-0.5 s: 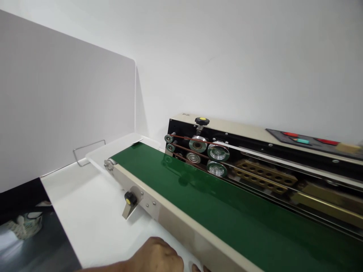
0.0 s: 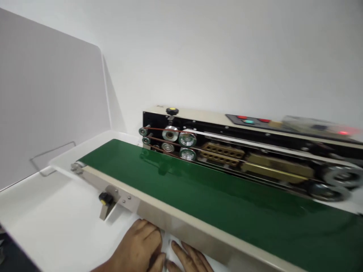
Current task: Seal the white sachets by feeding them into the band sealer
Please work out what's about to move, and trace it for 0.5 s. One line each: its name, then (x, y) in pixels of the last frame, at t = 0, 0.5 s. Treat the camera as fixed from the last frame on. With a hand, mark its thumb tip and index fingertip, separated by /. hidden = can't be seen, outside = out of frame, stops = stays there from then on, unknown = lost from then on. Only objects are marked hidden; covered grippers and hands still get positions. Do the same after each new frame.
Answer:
left hand: (156, 252)/(157, 252) (157, 262)/(169, 244)

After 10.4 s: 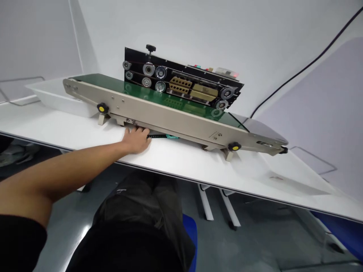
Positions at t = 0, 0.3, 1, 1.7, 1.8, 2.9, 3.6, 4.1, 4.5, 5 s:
teal smartwatch with black strap: (171, 137) (166, 143) (172, 150) (162, 149) (162, 149) (162, 145) stops
left hand: (151, 141)/(147, 135) (150, 168)/(148, 164) (156, 151)/(155, 147) (155, 152)/(158, 143) (155, 152)/(158, 144) (157, 149)/(160, 141) (159, 151)/(158, 143) stops

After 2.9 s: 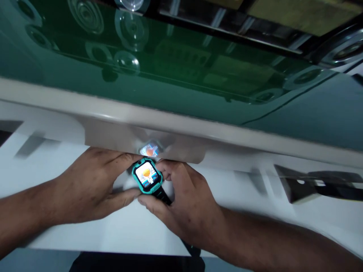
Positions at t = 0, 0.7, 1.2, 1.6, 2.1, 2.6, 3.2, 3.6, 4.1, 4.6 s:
left hand: (136, 185)/(142, 162) (140, 187)/(141, 163) (139, 184)/(140, 164) (140, 185)/(139, 162) (141, 185)/(140, 161) (143, 189)/(142, 161) (142, 185)/(135, 169) (143, 183)/(137, 167) (144, 184)/(142, 164) (146, 183)/(145, 162)
right hand: (142, 194)/(157, 168) (150, 190)/(156, 162) (149, 201)/(141, 177) (154, 198)/(159, 169) (155, 193)/(156, 168) (156, 191)/(156, 169) (157, 186)/(159, 168) (157, 186)/(157, 166) (156, 190)/(156, 164) (157, 189)/(159, 168)

